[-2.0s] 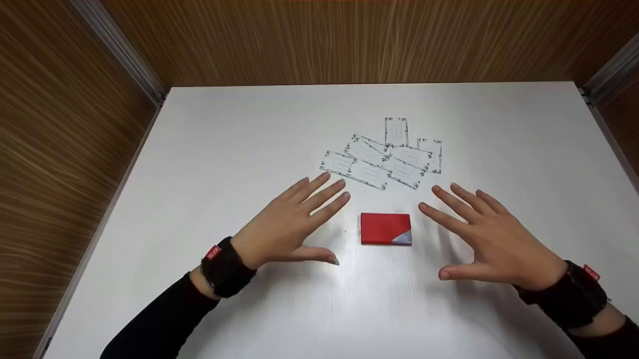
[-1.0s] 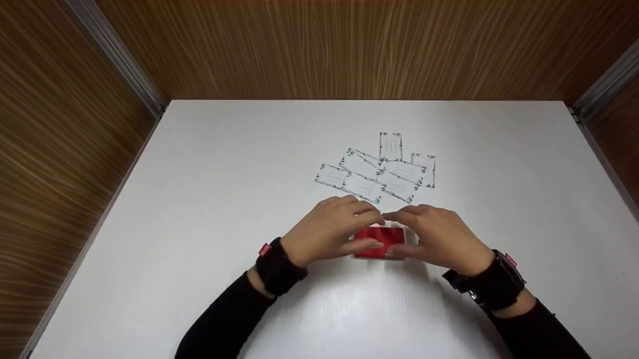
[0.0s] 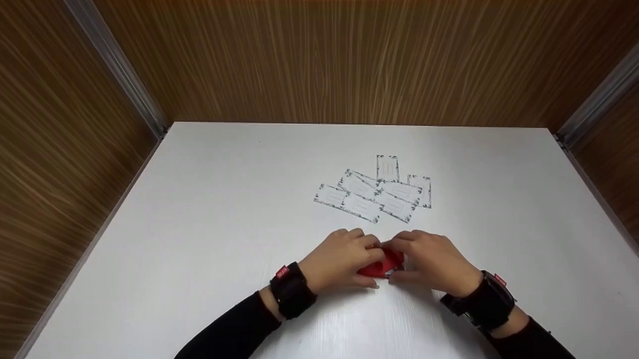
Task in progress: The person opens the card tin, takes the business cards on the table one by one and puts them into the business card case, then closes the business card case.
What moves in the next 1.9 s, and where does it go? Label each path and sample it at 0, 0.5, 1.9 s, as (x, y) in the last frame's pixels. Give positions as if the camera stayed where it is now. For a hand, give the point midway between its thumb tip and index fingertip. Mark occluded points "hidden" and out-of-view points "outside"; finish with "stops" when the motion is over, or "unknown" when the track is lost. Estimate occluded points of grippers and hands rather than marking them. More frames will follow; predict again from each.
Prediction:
left hand: (385, 271) (379, 268) (377, 254)

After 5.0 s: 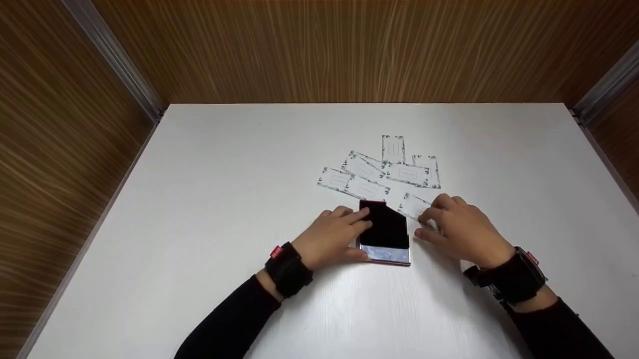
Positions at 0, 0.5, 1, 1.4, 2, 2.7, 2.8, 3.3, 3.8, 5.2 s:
white floral business card: (416, 208) (426, 228) (431, 232) (423, 217) (433, 221) (423, 205) (417, 203) (430, 213) (421, 202) (396, 221)
right hand: (424, 228) (430, 231) (432, 230) (437, 212) (438, 202) (431, 209) (435, 207) (441, 190) (427, 207) (417, 215)

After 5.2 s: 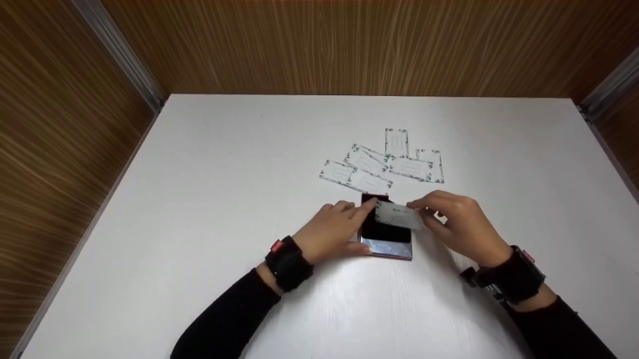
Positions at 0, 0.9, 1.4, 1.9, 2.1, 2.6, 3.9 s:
white floral business card: (398, 215) (389, 227) (387, 231) (386, 235) stops
left hand: (378, 223) (382, 225) (378, 230) (376, 235) stops
right hand: (420, 209) (414, 220) (409, 223) (405, 232) (405, 232) (406, 232) (420, 186)

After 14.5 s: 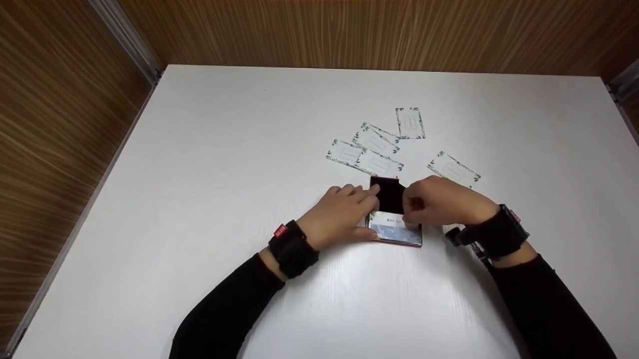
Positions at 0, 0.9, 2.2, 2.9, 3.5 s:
white floral business card: (454, 170) (454, 170) (442, 170) (437, 174) (427, 183)
right hand: (417, 216) (412, 218) (437, 170) (441, 175) (438, 182)

